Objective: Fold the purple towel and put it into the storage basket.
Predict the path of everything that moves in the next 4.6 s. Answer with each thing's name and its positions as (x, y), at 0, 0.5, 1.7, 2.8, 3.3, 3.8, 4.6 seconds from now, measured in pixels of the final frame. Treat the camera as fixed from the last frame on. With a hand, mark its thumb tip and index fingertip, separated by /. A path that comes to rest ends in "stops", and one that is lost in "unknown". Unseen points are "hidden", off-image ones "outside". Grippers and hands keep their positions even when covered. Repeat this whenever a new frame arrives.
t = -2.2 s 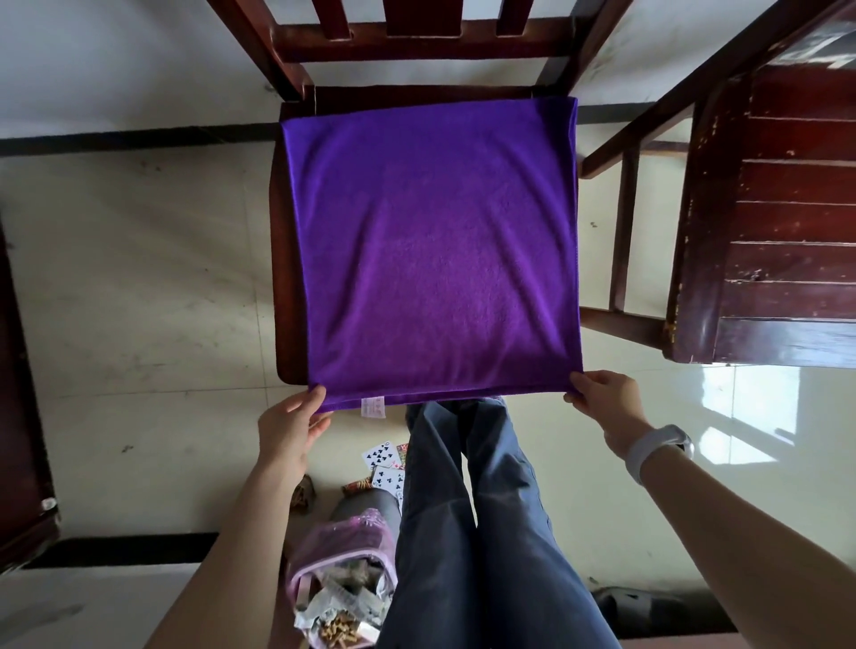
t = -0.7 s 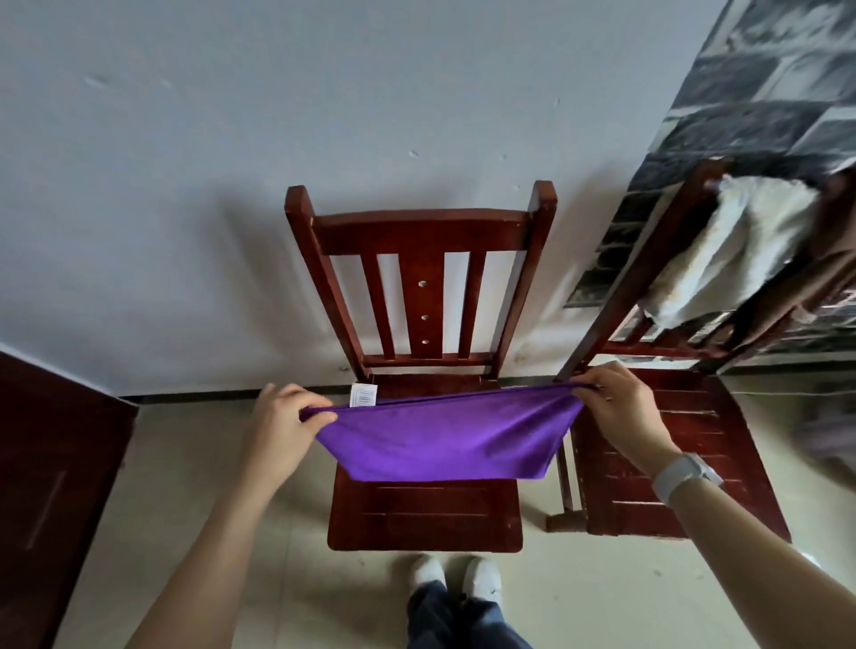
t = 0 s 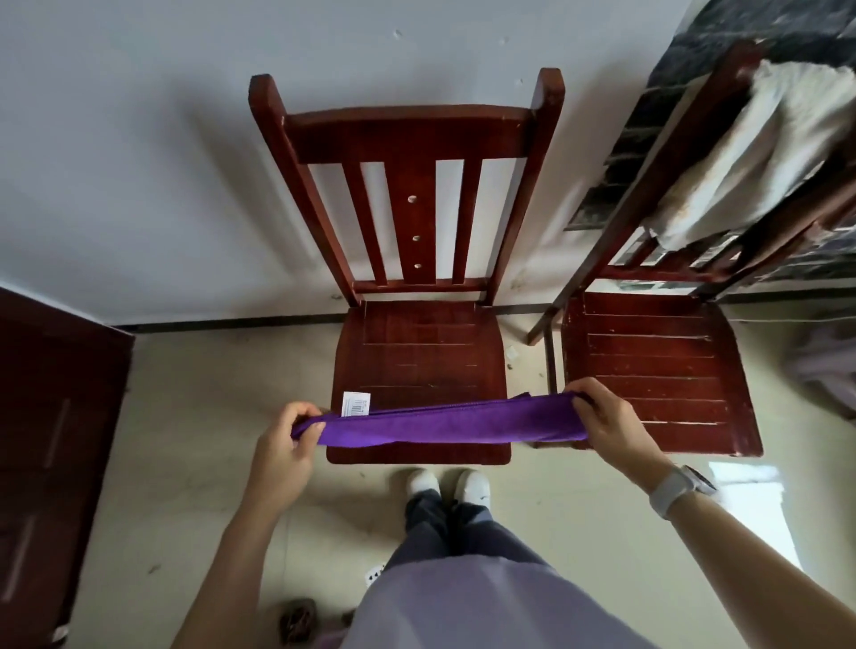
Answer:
purple towel: (444, 423) (420, 413) (423, 386) (426, 403) stops
left hand: (318, 424)/(320, 417) (329, 372)/(328, 368) (342, 405)/(344, 398) (342, 450)/(348, 445) (396, 425)/(395, 407) (410, 396)/(405, 370) (401, 422)/(390, 400)
right hand: (578, 399)/(562, 396) (528, 358)/(519, 354) (509, 398)/(508, 397) (522, 445)/(513, 441) (459, 427)/(455, 408) (427, 399)/(422, 375) (500, 398)/(503, 401)

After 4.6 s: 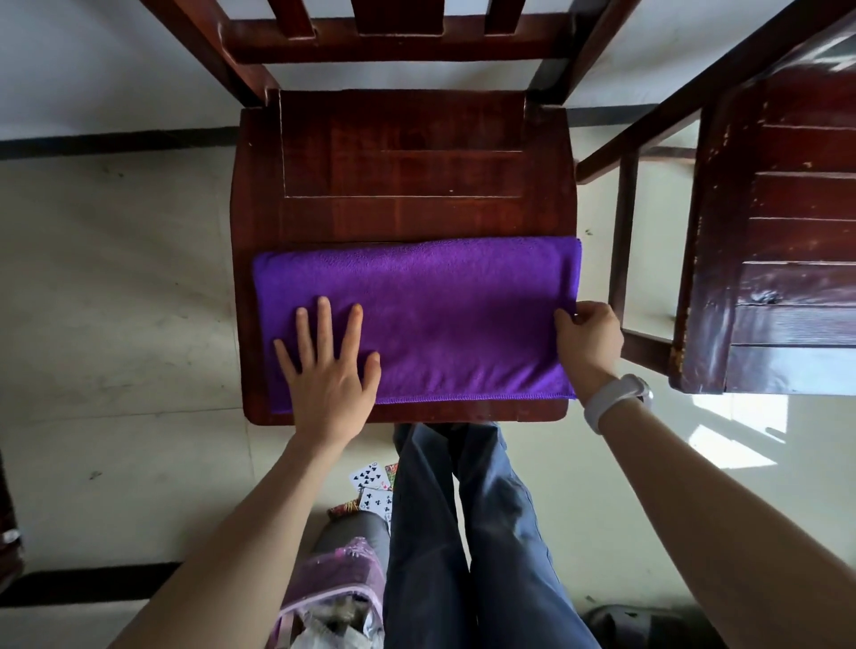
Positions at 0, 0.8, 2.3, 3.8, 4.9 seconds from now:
purple towel: (421, 321) (338, 328) (341, 320) (418, 291) (421, 296)
left hand: (374, 356)/(353, 312) (281, 367)/(319, 355) (336, 357)/(296, 324) (350, 223)/(360, 240) (359, 269)/(339, 262)
right hand: (561, 309)/(564, 313) (327, 307)/(328, 288) (357, 327)/(331, 288) (409, 362)/(406, 285) (493, 290)/(509, 286)

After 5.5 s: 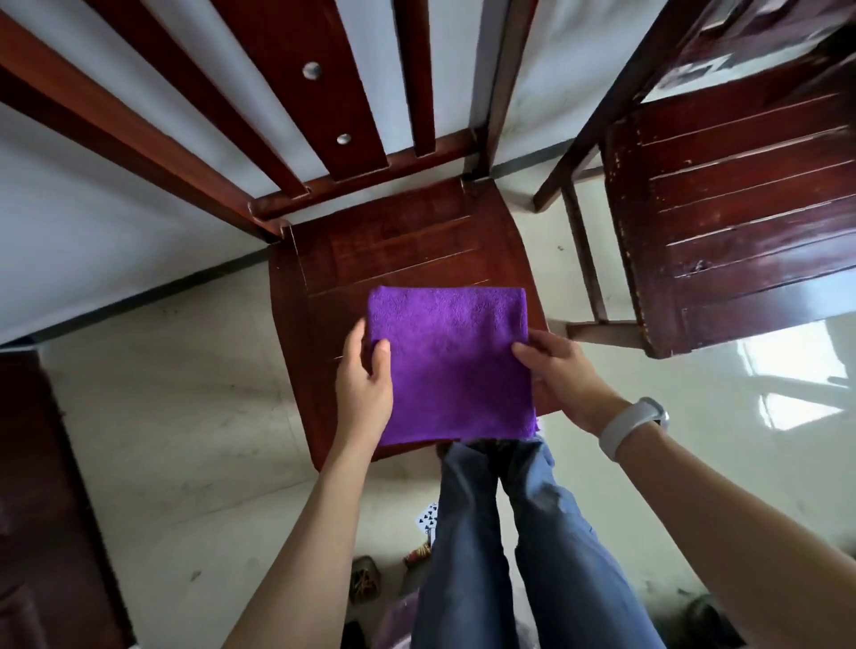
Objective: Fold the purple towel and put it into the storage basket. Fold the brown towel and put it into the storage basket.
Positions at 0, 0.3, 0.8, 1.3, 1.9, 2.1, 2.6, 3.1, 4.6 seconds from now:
purple towel: (451, 364) (649, 396) outside outside outside outside outside outside hidden
left hand: (385, 339)/(365, 316) (558, 353)/(530, 301) outside outside unknown
right hand: (510, 347)/(504, 335) (749, 382)/(745, 360) outside outside unknown

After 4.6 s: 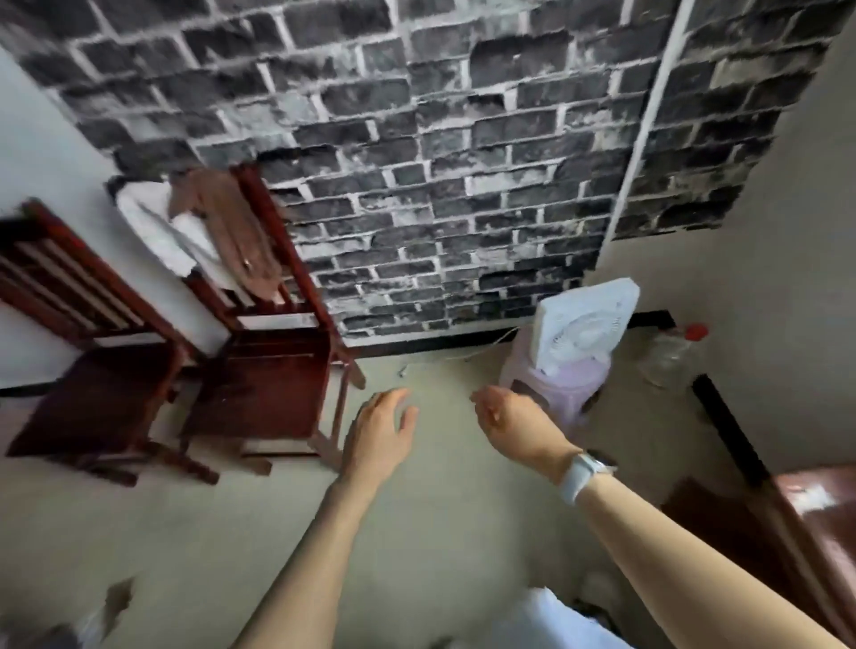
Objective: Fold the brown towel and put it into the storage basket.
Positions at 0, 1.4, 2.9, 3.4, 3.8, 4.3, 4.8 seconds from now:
brown towel: (233, 230) (246, 223) (280, 215) (273, 244) (298, 242) (229, 211) (226, 223)
left hand: (410, 406)/(405, 392) (156, 190)/(166, 183) (230, 164)/(247, 161) (261, 204)/(250, 215) (253, 168)/(265, 171) (217, 125)/(217, 123) (151, 123)/(158, 123)
right hand: (481, 404)/(471, 404) (218, 174)/(214, 165) (258, 156)/(254, 154) (254, 171)/(247, 161) (312, 231)/(317, 225) (300, 259)/(333, 258) (264, 252)/(261, 253)

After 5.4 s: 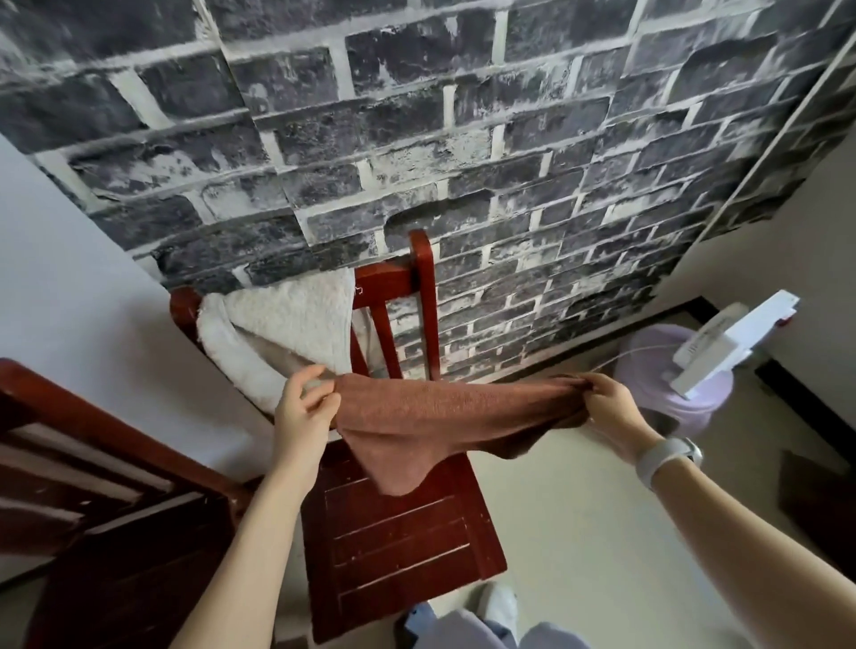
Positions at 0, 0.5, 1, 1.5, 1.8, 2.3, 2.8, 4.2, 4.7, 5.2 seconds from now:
brown towel: (448, 420) (448, 443) (427, 545) (386, 505) (392, 508) (399, 505) (393, 519) stops
left hand: (336, 393)/(333, 365) (314, 428)/(312, 400) (305, 562)/(306, 554) (285, 466)/(280, 459) (324, 536)/(318, 534) (355, 591)/(347, 600) (321, 630)/(320, 633) (299, 585)/(303, 601) (304, 599)/(309, 617) (314, 616)/(307, 623)
right hand: (593, 403)/(568, 381) (582, 377)/(551, 365) (539, 492)/(534, 496) (446, 415)/(449, 408) (470, 489)/(472, 482) (493, 535)/(499, 537) (488, 582)/(484, 584) (493, 521)/(495, 544) (497, 520)/(500, 542) (502, 532)/(501, 545)

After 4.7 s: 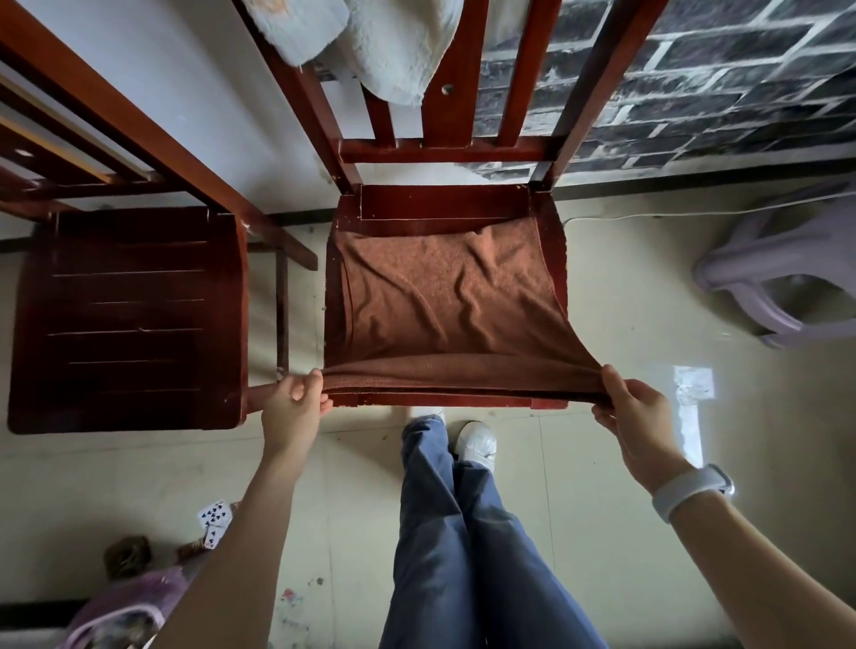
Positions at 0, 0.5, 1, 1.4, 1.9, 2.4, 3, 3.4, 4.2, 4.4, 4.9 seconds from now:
brown towel: (448, 314) (451, 319) (463, 283) (473, 260) (497, 321) (470, 433) (432, 303) (432, 288) (441, 326) (441, 334) (441, 346)
left hand: (314, 369)/(316, 391) (324, 388)/(314, 395) (273, 305)/(289, 285) (135, 166)/(149, 151) (161, 292)/(169, 281) (218, 391)/(215, 387) (305, 206)/(305, 204) (310, 189)/(309, 184) (330, 361)/(328, 359) (338, 375)/(334, 380) (339, 406)/(342, 398)
right hand: (607, 364)/(603, 394) (605, 380)/(599, 396) (642, 332)/(640, 300) outside/(833, 117) outside (753, 368)/(754, 370) (579, 216)/(572, 214) (572, 181)/(569, 177) (557, 352)/(557, 355) (556, 371)/(556, 375) (559, 406)/(546, 392)

